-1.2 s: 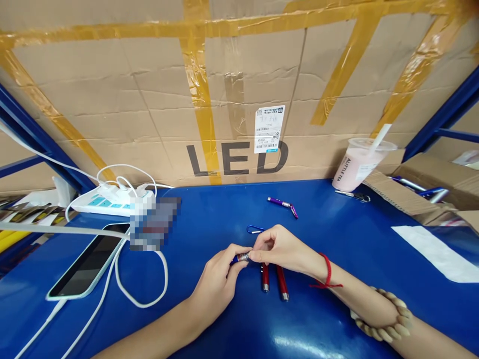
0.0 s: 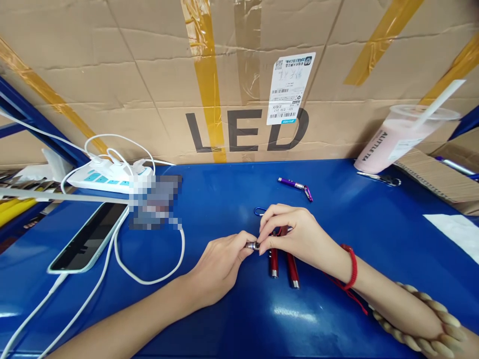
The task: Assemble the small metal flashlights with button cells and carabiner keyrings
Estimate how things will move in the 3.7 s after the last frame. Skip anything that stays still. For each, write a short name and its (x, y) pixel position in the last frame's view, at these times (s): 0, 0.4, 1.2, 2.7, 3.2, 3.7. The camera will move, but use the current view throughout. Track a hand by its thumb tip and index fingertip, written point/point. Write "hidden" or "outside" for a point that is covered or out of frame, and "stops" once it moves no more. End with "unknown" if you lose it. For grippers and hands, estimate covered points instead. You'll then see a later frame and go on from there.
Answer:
small silver end cap: (257, 245) (257, 244) (256, 239) (259, 238) (255, 236) (259, 239)
left hand: (246, 244)/(254, 255) (247, 245)/(246, 254) (250, 241)/(254, 241) (254, 245)/(254, 249) (253, 238)/(255, 241) (255, 242)/(259, 243)
right hand: (252, 243)/(259, 246) (254, 242)/(259, 246) (253, 236)/(258, 240) (256, 238)/(256, 236) (255, 232)/(254, 235) (257, 244)/(259, 241)

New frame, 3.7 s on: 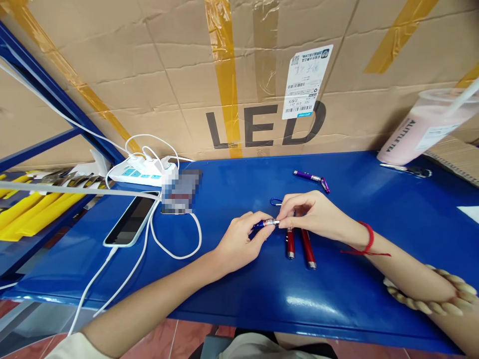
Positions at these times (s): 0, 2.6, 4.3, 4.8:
small silver end cap: (278, 221) hidden (299, 204) (299, 204)
left hand: (274, 225)/(277, 228) (265, 215)/(266, 218) unknown
right hand: (276, 225)/(278, 224) (281, 194)/(280, 200) unknown

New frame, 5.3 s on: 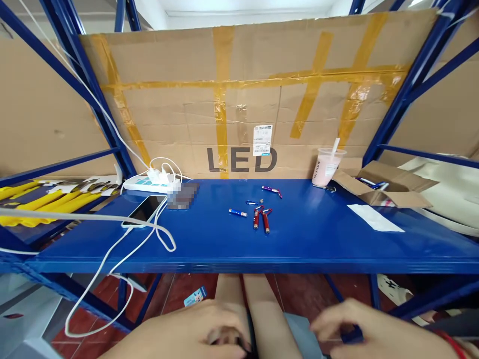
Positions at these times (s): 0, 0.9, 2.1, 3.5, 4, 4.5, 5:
blue metal flashlight body: (237, 212) (242, 211) (241, 195) (245, 199) stops
left hand: (234, 345)/(242, 348) (249, 217)/(249, 212) (244, 198)/(243, 196) (249, 203)/(248, 201) stops
right hand: (324, 332)/(311, 322) (263, 199)/(262, 200) (249, 219)/(242, 210) (255, 197)/(253, 198) (253, 200)/(248, 201) (253, 203)/(245, 198) (264, 196)/(260, 196)

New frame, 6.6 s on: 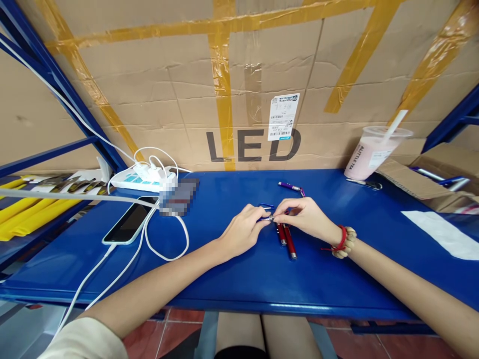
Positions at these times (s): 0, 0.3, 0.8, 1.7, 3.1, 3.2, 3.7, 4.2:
small silver end cap: (272, 218) (275, 226) (274, 222) (270, 214) (275, 227) (275, 228) (274, 222) (276, 221)
left hand: (267, 220)/(269, 223) (269, 228)/(269, 234) (269, 227)/(266, 235) (264, 215)/(269, 214) (271, 229)/(270, 230) (271, 229)/(270, 229) (270, 223)/(275, 222) (271, 225)/(276, 226)
right hand: (272, 218)/(274, 219) (272, 225)/(276, 229) (271, 224)/(278, 239) (274, 217)/(272, 212) (279, 221)/(277, 228) (279, 221)/(277, 228) (278, 219)/(278, 223) (277, 219)/(279, 223)

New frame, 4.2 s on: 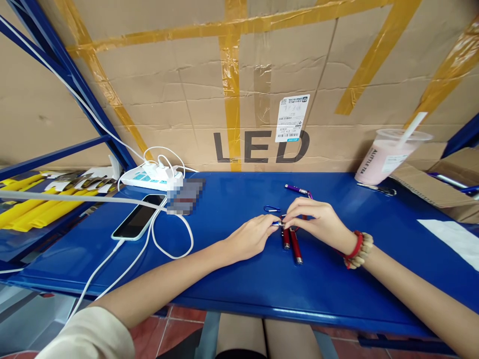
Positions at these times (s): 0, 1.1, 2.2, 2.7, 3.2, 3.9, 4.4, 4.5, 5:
blue metal flashlight body: (275, 223) (273, 224) (277, 232) (275, 229) (271, 232) (275, 225) (273, 222) (272, 221) (267, 216)
small silver end cap: (282, 223) (279, 223) (284, 232) (283, 230) (280, 233) (279, 226) (279, 221) (279, 219) (311, 247)
left hand: (276, 227)/(281, 229) (276, 225)/(283, 220) (279, 234)/(287, 228) (279, 233)/(285, 227) (275, 234)/(276, 236) (277, 226)/(288, 219) (274, 224)/(281, 223) (273, 222)/(280, 221) (270, 216)/(276, 215)
right hand: (284, 222)/(285, 226) (278, 226)/(283, 230) (280, 230)/(285, 235) (279, 228)/(284, 230) (282, 231)/(287, 244) (277, 223)/(287, 242) (277, 221)/(284, 240) (277, 219)/(282, 237) (292, 199)/(290, 202)

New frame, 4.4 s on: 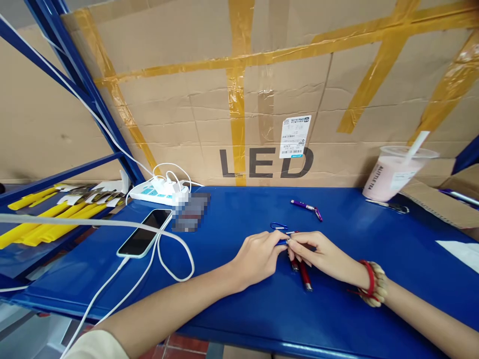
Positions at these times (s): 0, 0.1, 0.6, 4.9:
blue metal flashlight body: (281, 241) (280, 240) (274, 235) (274, 236)
small silver end cap: (287, 240) (287, 239) (323, 271) (335, 341)
left hand: (283, 243)/(289, 242) (281, 241)/(288, 240) (278, 235)/(284, 233) (282, 239)/(284, 235)
right hand: (286, 242)/(293, 262) (286, 239)/(291, 258) (300, 217)/(297, 219) (337, 323)/(311, 307)

